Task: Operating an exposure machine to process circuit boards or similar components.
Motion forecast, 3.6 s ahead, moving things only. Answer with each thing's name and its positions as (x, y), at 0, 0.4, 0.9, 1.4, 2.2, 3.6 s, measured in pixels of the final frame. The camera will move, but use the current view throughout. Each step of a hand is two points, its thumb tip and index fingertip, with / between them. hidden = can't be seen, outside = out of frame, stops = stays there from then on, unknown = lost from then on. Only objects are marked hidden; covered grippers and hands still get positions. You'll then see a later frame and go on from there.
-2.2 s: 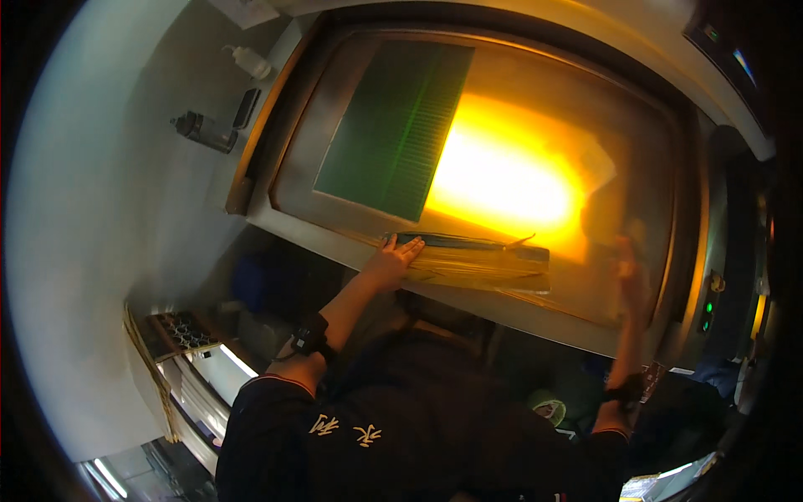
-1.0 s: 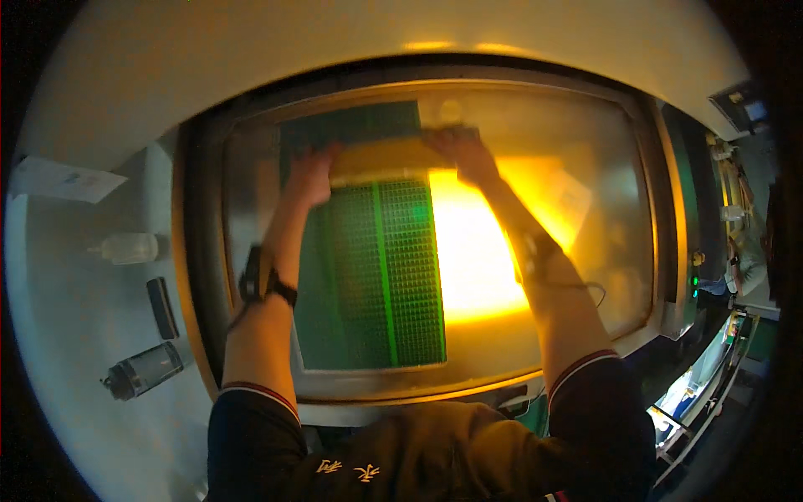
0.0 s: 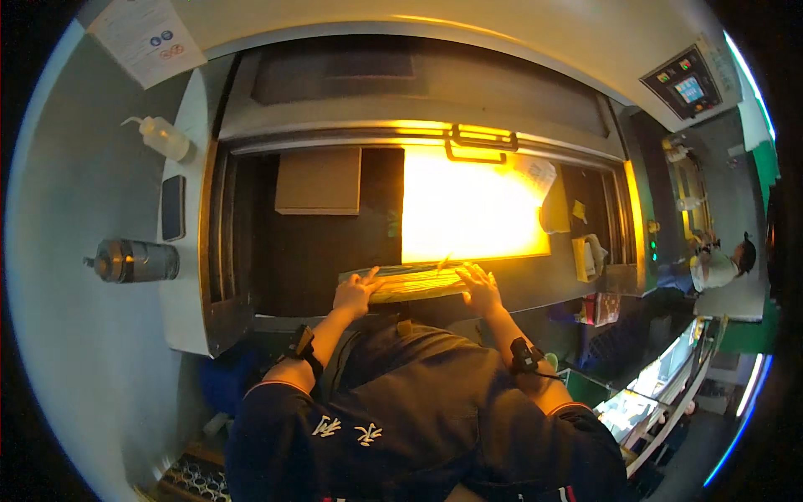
yellow squeegee with blue edge: (412, 282) (397, 290) (388, 301) stops
dark circuit board: (370, 63) (370, 63) (370, 63) (371, 109) (374, 182) outside
framed transparent lid with black handle: (427, 85) (427, 85) (444, 223) (455, 235) (616, 109) (616, 109)
left hand: (361, 300)/(381, 279) (384, 304)/(378, 277) (465, 313)/(469, 308) (513, 358)/(539, 350) (341, 269)/(318, 230) (386, 417)/(408, 409)
right hand: (463, 293)/(458, 268) (480, 285)/(481, 265) (505, 320)/(500, 317) (586, 343)/(592, 315) (423, 249)/(438, 256) (371, 498)/(365, 487)

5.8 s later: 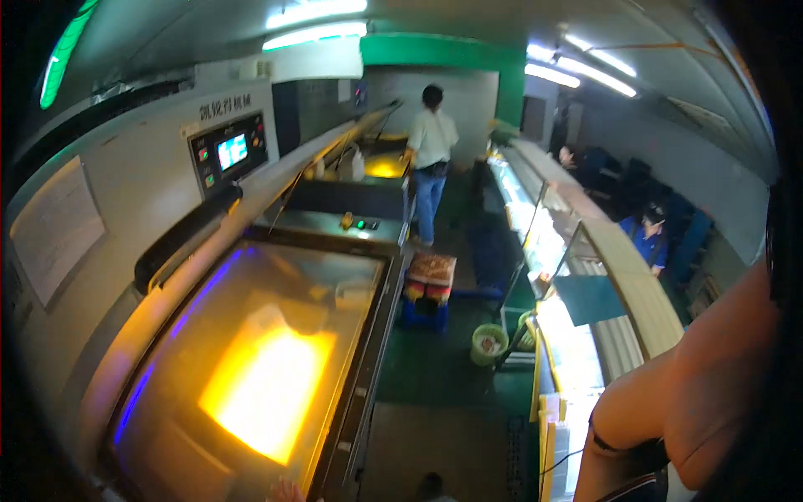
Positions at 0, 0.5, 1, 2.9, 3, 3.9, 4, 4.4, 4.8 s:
left hand: outside/(289, 485) (311, 495)/(282, 484) (320, 481)/(292, 472) (320, 444)/(298, 431) (320, 445)/(297, 432) outside/(434, 500) outside outside outside

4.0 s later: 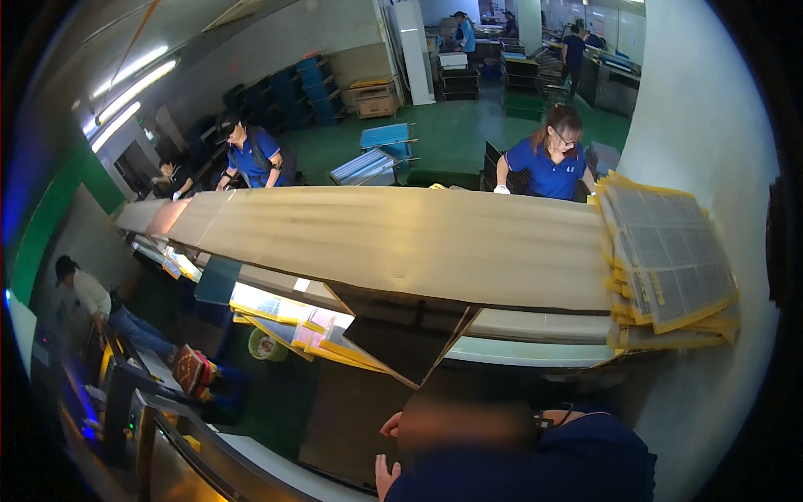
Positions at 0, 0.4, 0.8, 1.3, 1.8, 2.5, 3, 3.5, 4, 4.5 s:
dark circuit board: hidden (553, 172) (553, 172) (356, 266) outside outside outside stops
left hand: (396, 463)/(379, 458) (381, 489)/(372, 488) (395, 485)/(389, 482) (378, 489)/(370, 484) outside outside outside outside outside outside
right hand: (393, 431)/(383, 429) (388, 439)/(378, 437) (401, 417)/(385, 383) (318, 332)/(314, 330) outside unknown

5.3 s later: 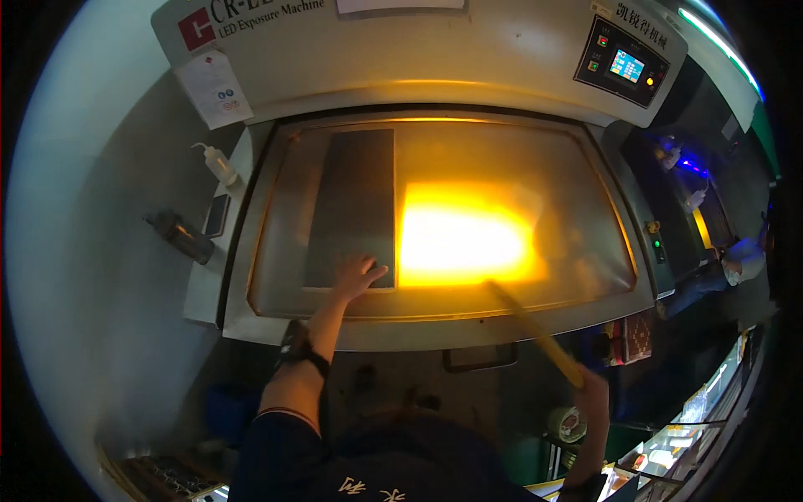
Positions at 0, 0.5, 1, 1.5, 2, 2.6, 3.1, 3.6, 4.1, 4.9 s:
yellow squeegee with blue edge: (537, 334) (369, 310) (375, 160) (367, 175) (369, 296) (368, 144) (373, 336) (410, 314) (414, 314) (369, 154)
left hand: (385, 278)/(379, 255) (311, 312)/(325, 287) (327, 161)/(343, 148) (320, 179)/(337, 160) (305, 293)/(325, 265) (327, 146)/(341, 134) (311, 336)/(332, 307) (369, 345)/(385, 309) (380, 340)/(394, 307) (342, 192)/(337, 181)
right hand: (574, 386)/(573, 370) (425, 303)/(409, 280) (422, 161)/(403, 146) (418, 180)/(399, 161) (423, 289)/(404, 264) (417, 148)/(398, 133) (435, 333)/(415, 309) (641, 266)/(658, 257) (636, 263)/(650, 258) (505, 380)/(535, 367)

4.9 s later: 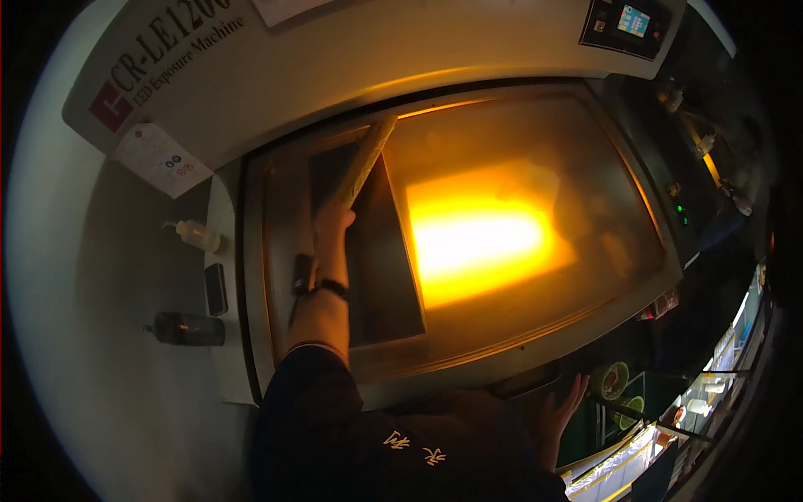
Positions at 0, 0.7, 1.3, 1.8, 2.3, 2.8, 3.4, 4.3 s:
yellow squeegee with blue edge: (364, 166) (450, 345) (502, 317) (517, 305) (517, 305) hidden hidden hidden
green circuit board: hidden hidden hidden hidden (374, 198) (374, 198) (395, 229) (428, 280)
framed transparent lid with black handle: hidden hidden hidden (440, 180) (442, 199) (437, 246) (403, 268) (398, 181)
left hand: (345, 221)/(336, 208) (386, 365)/(399, 337) (469, 385)/(457, 355) (445, 421)/(429, 400) (376, 411)/(367, 389) (377, 407)/(376, 378) (270, 429)/(273, 348) (195, 370)/(206, 276)
right hand: (552, 393)/(580, 375) (509, 347)/(499, 314) (559, 306)/(544, 296) (549, 307)/(543, 284) (486, 315)/(492, 297) (511, 372)/(532, 356) (432, 364)/(432, 339) (479, 345)/(491, 340)

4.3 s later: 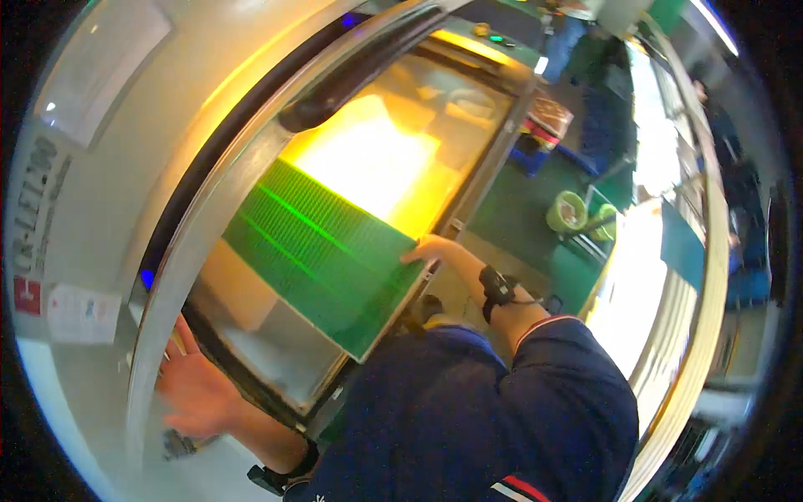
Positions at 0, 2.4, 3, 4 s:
green circuit board: (324, 251) (606, 433) stops
framed transparent lid with black handle: (220, 188) (260, 126) stops
left hand: (158, 420)/(127, 344) (438, 396)/(442, 361) (403, 379)/(396, 348) (418, 390)/(420, 376)

